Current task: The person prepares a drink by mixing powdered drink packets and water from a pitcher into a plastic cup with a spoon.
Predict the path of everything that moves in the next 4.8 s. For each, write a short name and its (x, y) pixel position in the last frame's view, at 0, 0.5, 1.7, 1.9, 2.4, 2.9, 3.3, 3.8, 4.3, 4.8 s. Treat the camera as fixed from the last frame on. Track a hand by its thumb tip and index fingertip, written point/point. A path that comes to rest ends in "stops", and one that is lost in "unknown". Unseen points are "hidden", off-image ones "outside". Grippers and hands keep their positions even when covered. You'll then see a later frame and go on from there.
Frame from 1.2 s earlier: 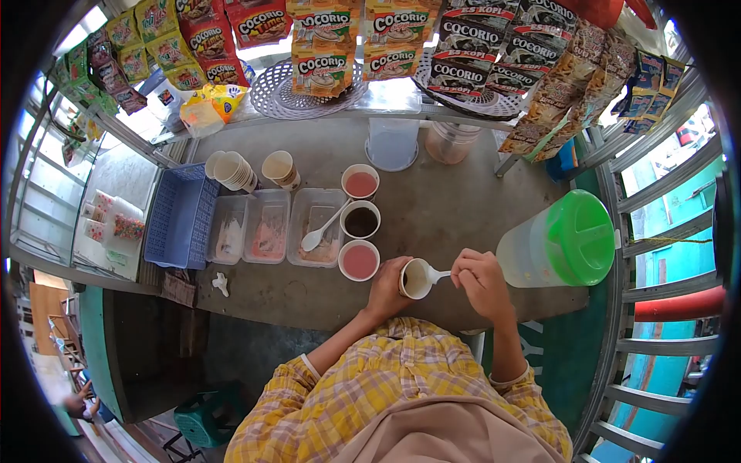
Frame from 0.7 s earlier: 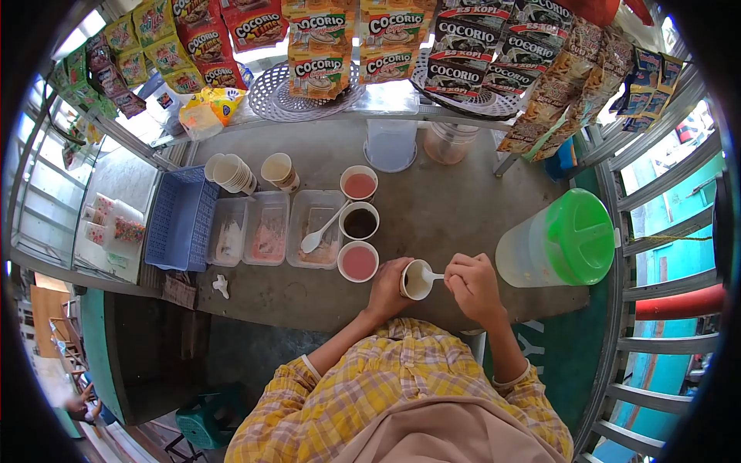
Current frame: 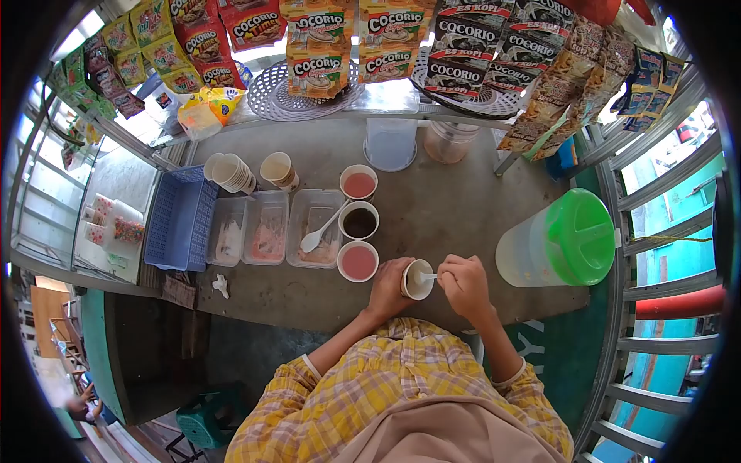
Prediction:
white plastic spoon: (427, 277) (425, 279) (418, 279) (424, 281) (414, 273) (415, 279) (412, 278) (410, 278) (412, 281) (412, 285)
right hand: (447, 274)/(444, 284) (444, 276)/(440, 283) (434, 283)/(431, 288) (434, 284)/(431, 288) (428, 287)/(424, 285) (426, 288)/(425, 286) (424, 299)/(419, 293) (425, 302)/(417, 294) (432, 300)/(426, 294) (426, 293)/(423, 290)

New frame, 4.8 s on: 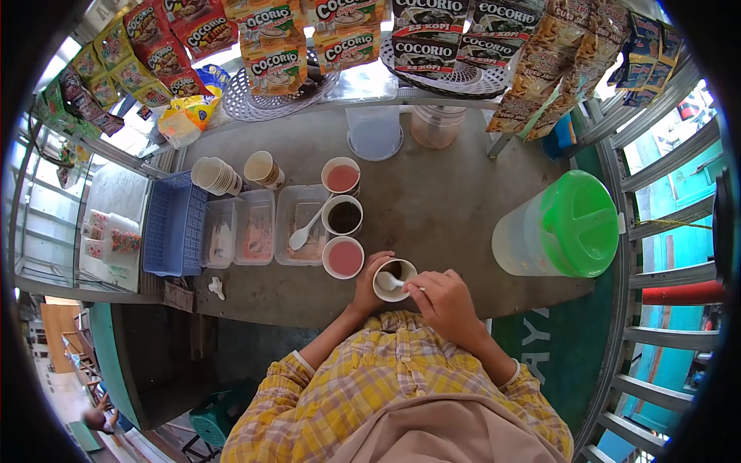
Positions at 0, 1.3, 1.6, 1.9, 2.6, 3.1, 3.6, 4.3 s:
white plastic spoon: (395, 282) (412, 274) stops
left hand: (404, 286)/(387, 257) (401, 284)/(397, 259) stops
right hand: (409, 291)/(407, 287) (417, 281)/(417, 280) stops

